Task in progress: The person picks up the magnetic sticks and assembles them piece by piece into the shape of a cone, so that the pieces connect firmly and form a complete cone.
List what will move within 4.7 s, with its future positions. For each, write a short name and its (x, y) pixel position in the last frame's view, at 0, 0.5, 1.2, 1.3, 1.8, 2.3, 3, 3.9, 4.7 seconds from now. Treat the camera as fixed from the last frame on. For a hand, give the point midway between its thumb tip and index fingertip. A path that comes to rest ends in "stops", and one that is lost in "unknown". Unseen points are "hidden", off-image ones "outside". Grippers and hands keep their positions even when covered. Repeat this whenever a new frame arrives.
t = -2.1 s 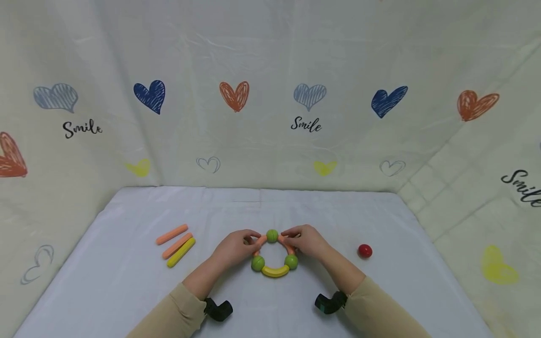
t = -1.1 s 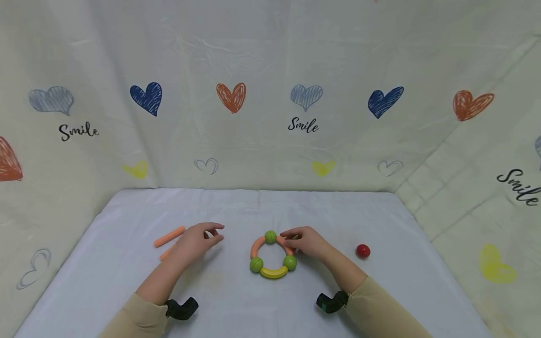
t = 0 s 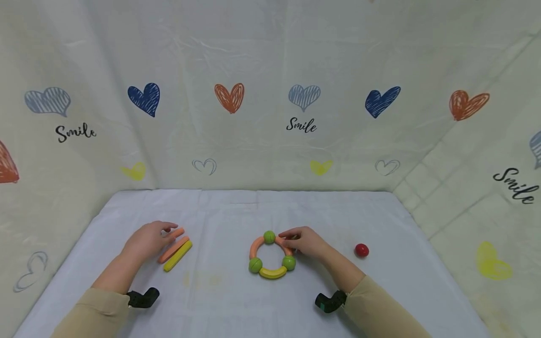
orange magnetic stick: (170, 237) (170, 236) (191, 228) (198, 227) (232, 220) (261, 220) (269, 224) stops
left hand: (181, 235) (180, 234) (206, 223) (211, 223) (241, 217) (269, 216) (278, 221) (255, 219) (187, 234)

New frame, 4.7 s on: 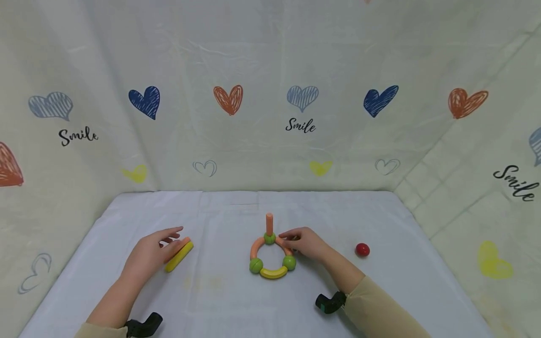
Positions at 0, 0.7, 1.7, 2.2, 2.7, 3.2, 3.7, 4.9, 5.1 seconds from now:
orange magnetic stick: (176, 249) (177, 248) (176, 237) (214, 242) (241, 248) (254, 249) stops
left hand: (188, 235) (186, 244) (192, 233) (224, 239) (251, 245) (264, 246) (265, 247) (258, 273) (258, 272)

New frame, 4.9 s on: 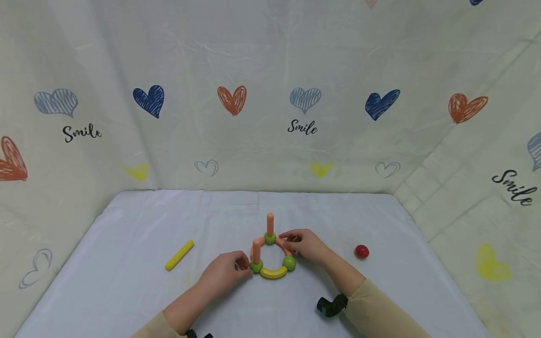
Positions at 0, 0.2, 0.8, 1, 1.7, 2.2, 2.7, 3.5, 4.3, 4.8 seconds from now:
magnetic ring base with green balls: (272, 256) (272, 256) (272, 257) (272, 257) (265, 250) stops
orange magnetic stick: (270, 223) (270, 223) (277, 224) (281, 226) stops
orange magnetic stick: (256, 251) (256, 251) (256, 247) (256, 242) (253, 225) (254, 221) stops
left hand: (258, 272) (258, 272) (258, 264) (257, 258) (254, 238) (254, 234) (249, 231) (203, 240) (195, 248) (196, 245)
right hand: (289, 243) (288, 244) (291, 250) (291, 253) (285, 257) stops

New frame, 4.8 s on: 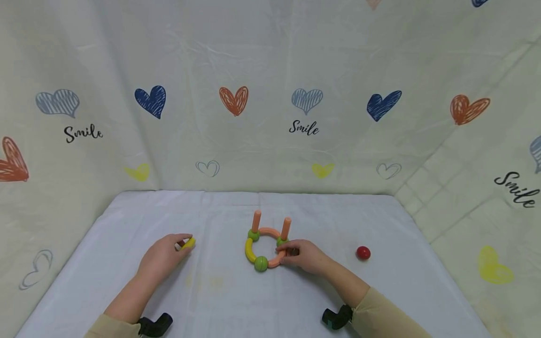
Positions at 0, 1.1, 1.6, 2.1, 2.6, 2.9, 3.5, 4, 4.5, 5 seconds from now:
yellow magnetic stick: (185, 247) (229, 243) (257, 243) (262, 247) stops
left hand: (197, 246) (237, 237) (266, 238) (273, 242) (274, 242) (269, 239) (259, 245) (257, 248) stops
right hand: (285, 258) (285, 257) (285, 257) (285, 257) (285, 257) (285, 257) (285, 257) (285, 257) (287, 253) (295, 250)

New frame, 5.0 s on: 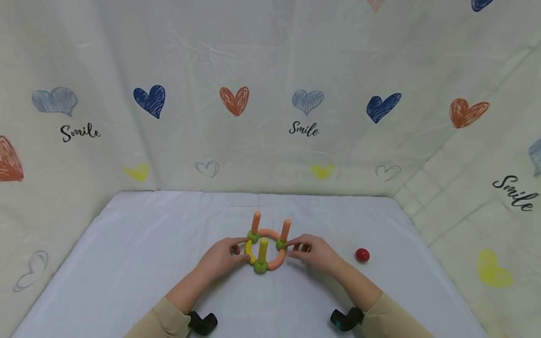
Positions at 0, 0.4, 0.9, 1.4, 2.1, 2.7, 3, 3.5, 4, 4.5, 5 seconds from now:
red magnetic ball: (362, 255) (362, 255) (362, 255) (362, 254) (362, 250) (350, 240) (338, 231) (313, 218) (294, 213) (289, 214) (289, 215)
right hand: (294, 251) (321, 246) (361, 245) (365, 252) (365, 251) (354, 240) (342, 232) (319, 219) (299, 214) (295, 216) (294, 215)

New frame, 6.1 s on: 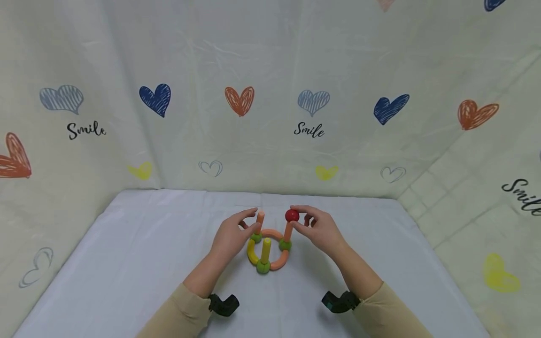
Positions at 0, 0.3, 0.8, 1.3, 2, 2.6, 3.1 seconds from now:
red magnetic ball: (292, 216) (288, 215) (274, 214) stops
left hand: (266, 218) (270, 218) (275, 221) (275, 219) (269, 234) (274, 245) (275, 244)
right hand: (297, 217) (292, 217) (279, 215) stops

